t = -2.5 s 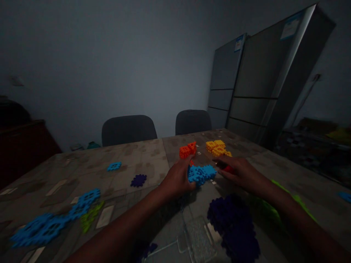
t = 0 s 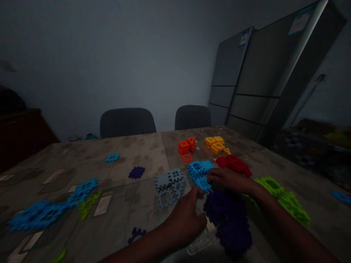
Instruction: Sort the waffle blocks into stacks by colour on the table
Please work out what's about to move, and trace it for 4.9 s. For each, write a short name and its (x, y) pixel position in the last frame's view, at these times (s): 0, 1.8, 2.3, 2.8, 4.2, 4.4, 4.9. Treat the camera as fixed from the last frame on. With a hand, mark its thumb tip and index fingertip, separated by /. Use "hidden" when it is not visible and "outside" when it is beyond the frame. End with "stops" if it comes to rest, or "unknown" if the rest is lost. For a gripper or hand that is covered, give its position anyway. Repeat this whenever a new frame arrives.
light blue waffle block: (112, 158) (80, 200) (67, 232) (69, 232) (64, 236) (59, 238) outside
light blue waffle block: (86, 188) (86, 188) (86, 188) (86, 188) (93, 227) (98, 227) (113, 210)
left hand: (203, 219)/(208, 197) (87, 207)/(101, 190) (60, 241)/(77, 213) (9, 228)/(29, 207) (44, 262)/(68, 217) (46, 261)/(66, 215) outside/(95, 245)

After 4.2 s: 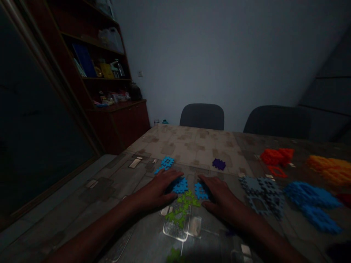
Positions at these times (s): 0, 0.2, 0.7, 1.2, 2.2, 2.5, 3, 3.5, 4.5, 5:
light blue waffle block: (180, 186) (179, 185) (206, 226) (204, 228) (206, 231) (206, 231) (209, 226) (217, 206) (206, 211) (282, 199)
light blue waffle block: (201, 191) (203, 193) (215, 186) (205, 224) (206, 228) (206, 228) (209, 223) (217, 203) (206, 208) (283, 196)
light blue waffle block: (167, 161) (167, 161) (167, 161) (167, 161) (167, 161) (167, 161) (171, 161) (188, 167) (205, 205) (280, 193)
light blue waffle block: (166, 175) (166, 175) (166, 175) (178, 185) (163, 179) (158, 189) (158, 189) (158, 189) (163, 182) hidden
left hand: (175, 195)/(182, 175) (176, 195)/(181, 173) (200, 243)/(205, 205) (172, 191)/(178, 174) (156, 182)/(165, 166) (152, 180)/(162, 169) (169, 167)/(171, 157) (189, 177)/(185, 165) (165, 186)/(166, 171) unknown
right hand: (207, 203)/(197, 178) (208, 203)/(200, 176) (217, 192)/(213, 166) (211, 239)/(199, 198) (215, 244)/(196, 204) (217, 244)/(196, 205) (218, 238)/(198, 199) (222, 214)/(211, 183) (211, 225)/(202, 189) (288, 215)/(266, 182)

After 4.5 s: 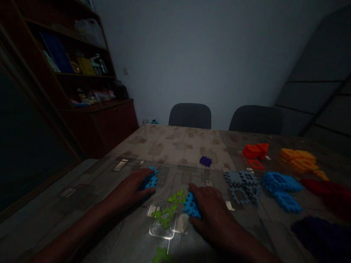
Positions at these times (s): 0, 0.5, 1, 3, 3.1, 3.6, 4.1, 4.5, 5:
light blue waffle block: (191, 207) (256, 188) (302, 194) hidden hidden hidden hidden hidden hidden
light blue waffle block: (191, 205) (256, 186) (302, 191) hidden hidden hidden hidden hidden hidden
light blue waffle block: (191, 201) (255, 183) (299, 188) hidden hidden hidden hidden hidden hidden
right hand: (197, 219)/(188, 187) (261, 201)/(244, 175) (312, 207)/(289, 176) (306, 201)/(289, 194) (303, 201)/(289, 195) (300, 196)/(293, 193) (316, 217)/(309, 222) (312, 218)/(305, 225) (316, 209)/(310, 217)

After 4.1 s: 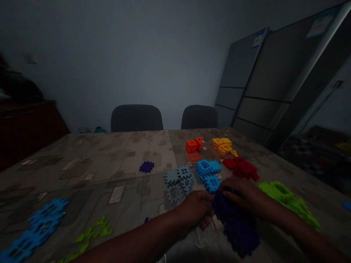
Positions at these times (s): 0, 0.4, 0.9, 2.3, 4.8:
left hand: (211, 212)/(213, 200) (212, 216)/(215, 205) (209, 208)/(209, 195) (212, 195)/(206, 179) unknown
right hand: (224, 192)/(221, 197) (222, 193)/(220, 200) (225, 184)/(224, 192) (224, 188)/(222, 194) (181, 185)/(174, 188)

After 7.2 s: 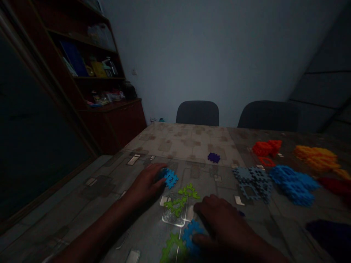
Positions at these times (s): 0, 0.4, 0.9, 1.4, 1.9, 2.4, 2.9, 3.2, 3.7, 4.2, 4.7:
light blue waffle block: (193, 236) (196, 240) (205, 233) stops
light blue waffle block: (170, 178) (169, 181) (178, 190) (200, 226) (210, 209) (204, 225) (203, 229) (204, 232) stops
light blue waffle block: (172, 171) (172, 171) (172, 171) (172, 171) (172, 171) (167, 176) (167, 178) (166, 176) (172, 172) (199, 217) (204, 227)
left hand: (165, 180)/(168, 168) (165, 188)/(169, 173) (173, 188)/(173, 188) (192, 219)/(196, 224) (175, 182)/(175, 182) (162, 183)/(168, 172) (165, 185)/(168, 169) (166, 181)/(167, 165) (171, 177)/(170, 163) (202, 242)/(204, 197) (206, 256)/(204, 198)
right hand: (197, 238)/(194, 215) (196, 239)/(188, 227) (213, 215)/(198, 201) (201, 247)/(184, 210) (210, 237)/(198, 198) (207, 244)/(211, 223) (214, 250)/(200, 215) (215, 247)/(203, 224) (217, 250)/(199, 223) (226, 209)/(222, 208) (223, 217)/(218, 214)

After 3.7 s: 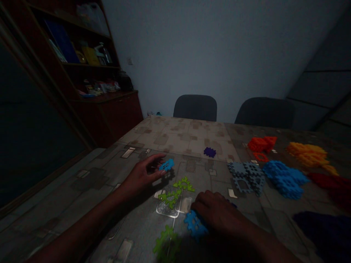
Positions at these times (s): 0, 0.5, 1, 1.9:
light blue waffle block: (167, 165) (192, 210) (196, 219) (197, 219)
left hand: (166, 171)/(165, 157) (195, 232)/(198, 190) (198, 246)/(198, 191) (171, 185)/(176, 171)
right hand: (208, 240)/(192, 214) (219, 202)/(216, 201) (217, 210)/(212, 206) (207, 241)/(191, 211)

